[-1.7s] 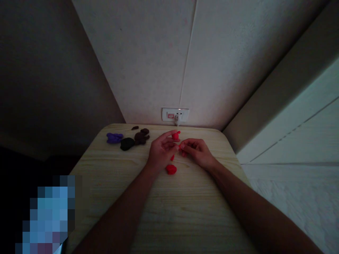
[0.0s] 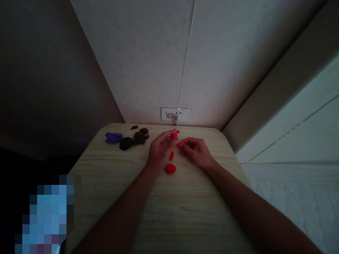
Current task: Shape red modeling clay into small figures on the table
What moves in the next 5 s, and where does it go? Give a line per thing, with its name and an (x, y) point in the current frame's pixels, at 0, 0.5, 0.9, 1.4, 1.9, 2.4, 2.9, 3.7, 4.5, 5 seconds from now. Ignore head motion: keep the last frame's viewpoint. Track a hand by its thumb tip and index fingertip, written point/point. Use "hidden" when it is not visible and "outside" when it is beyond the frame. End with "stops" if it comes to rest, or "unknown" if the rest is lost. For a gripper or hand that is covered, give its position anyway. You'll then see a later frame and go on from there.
red clay figure with small limbs: (174, 135) (175, 134) (176, 135) (175, 137) (171, 138) (172, 137) (170, 136) (157, 137) (138, 142) (139, 145)
left hand: (178, 140)/(177, 132) (178, 140)/(178, 138) (179, 141)/(178, 140) (180, 143)/(175, 143) (176, 140)/(169, 143) (178, 140)/(168, 142) (175, 139)/(164, 135) (163, 139)/(157, 137) (141, 146)/(135, 147) (142, 147)/(136, 148)

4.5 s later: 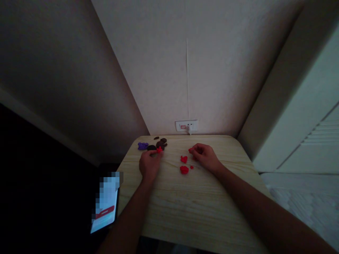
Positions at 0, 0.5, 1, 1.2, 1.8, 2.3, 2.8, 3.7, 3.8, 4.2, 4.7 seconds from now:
left hand: (162, 151)/(157, 153) (162, 153)/(158, 154) (161, 153)/(157, 155) (162, 152)/(161, 154) (191, 153)/(189, 152) (188, 152)/(187, 155) (186, 151)/(188, 153) (187, 151)/(186, 151) (188, 151)/(186, 151) (190, 152)/(188, 152) (188, 151)/(187, 147)
right hand: (189, 150)/(192, 154) (189, 150)/(192, 154) (189, 150)/(192, 154) (189, 150)/(191, 153) (189, 152)/(189, 155) (187, 152)/(189, 154) (187, 153)/(186, 153) (189, 154)/(188, 155) (189, 153)/(188, 155) (189, 150)/(189, 154) (188, 153)/(186, 160)

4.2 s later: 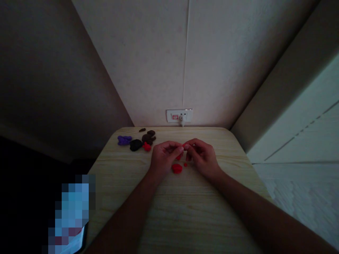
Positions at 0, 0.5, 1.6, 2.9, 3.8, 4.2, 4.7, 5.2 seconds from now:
left hand: (185, 147)/(182, 147) (182, 147)/(181, 141) (178, 143)/(182, 150) (179, 147)/(181, 149) (183, 146)/(179, 141) (186, 146)/(185, 143) (183, 146)/(183, 151) (181, 144)/(187, 150)
right hand: (184, 146)/(184, 150) (183, 149)/(180, 157) (183, 150)/(177, 143) (182, 151)/(179, 149) (184, 146)/(183, 147) (186, 144)/(187, 146) (183, 150)/(181, 145) (186, 147)/(183, 148)

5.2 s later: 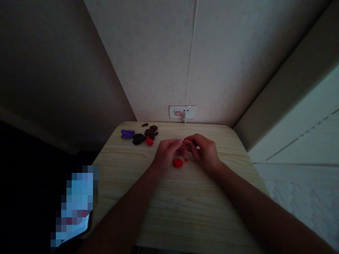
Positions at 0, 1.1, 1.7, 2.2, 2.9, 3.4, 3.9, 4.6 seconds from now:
red clay figure with small limbs: (149, 141) (150, 141) (149, 141) (152, 142) (177, 135) (178, 138) stops
left hand: (183, 140)/(188, 146) (150, 143)/(140, 141) (152, 143)/(143, 139) (154, 143)/(144, 140) (179, 138)/(174, 129) (181, 141)/(175, 133) stops
right hand: (188, 142)/(184, 143) (191, 135)/(191, 141) (195, 133)/(191, 141) (191, 136)/(185, 136) (191, 138)/(184, 136) (185, 140)/(184, 139) (184, 143)/(186, 143) (185, 142)/(183, 141)

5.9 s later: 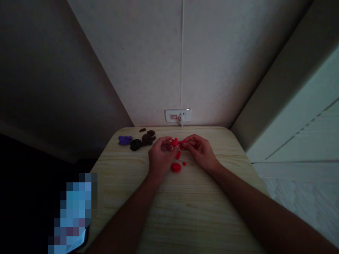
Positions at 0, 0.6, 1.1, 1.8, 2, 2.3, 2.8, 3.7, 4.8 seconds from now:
left hand: (178, 147)/(172, 139) (180, 147)/(173, 139) (181, 148)/(173, 140) (181, 148)/(177, 142) (181, 148)/(177, 142) (180, 145)/(176, 140) (179, 144)/(176, 140) (182, 147)/(178, 142) (182, 146)/(174, 139)
right hand: (182, 144)/(184, 143) (181, 145)/(182, 143) (180, 146)/(181, 146) (181, 145)/(181, 146) (181, 146)/(181, 146) (182, 145)/(182, 143) (181, 145)/(183, 141) (184, 142)/(182, 141) (183, 143)/(182, 136)

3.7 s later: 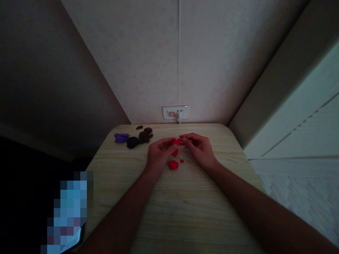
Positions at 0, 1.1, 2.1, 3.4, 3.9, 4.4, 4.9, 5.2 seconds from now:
red clay figure with small limbs: (176, 142) (176, 141) (163, 137) (146, 143) stops
tiny red clay ball: (182, 161) (182, 161) (182, 161) (182, 161) (182, 161) (182, 161) (182, 162) (181, 147)
left hand: (179, 144)/(175, 139) (179, 143)/(171, 137) (165, 138)/(160, 137) (147, 143)/(134, 141) (147, 144)/(135, 141) (141, 144)/(133, 142) (147, 145)/(145, 144) (172, 140)/(173, 138)
right hand: (181, 139)/(180, 138) (180, 140)/(180, 134) (184, 137)/(180, 136) (183, 139)/(180, 136) (182, 139)/(179, 136) (182, 140)/(179, 137) (183, 165)/(180, 163) (180, 146)/(180, 146)

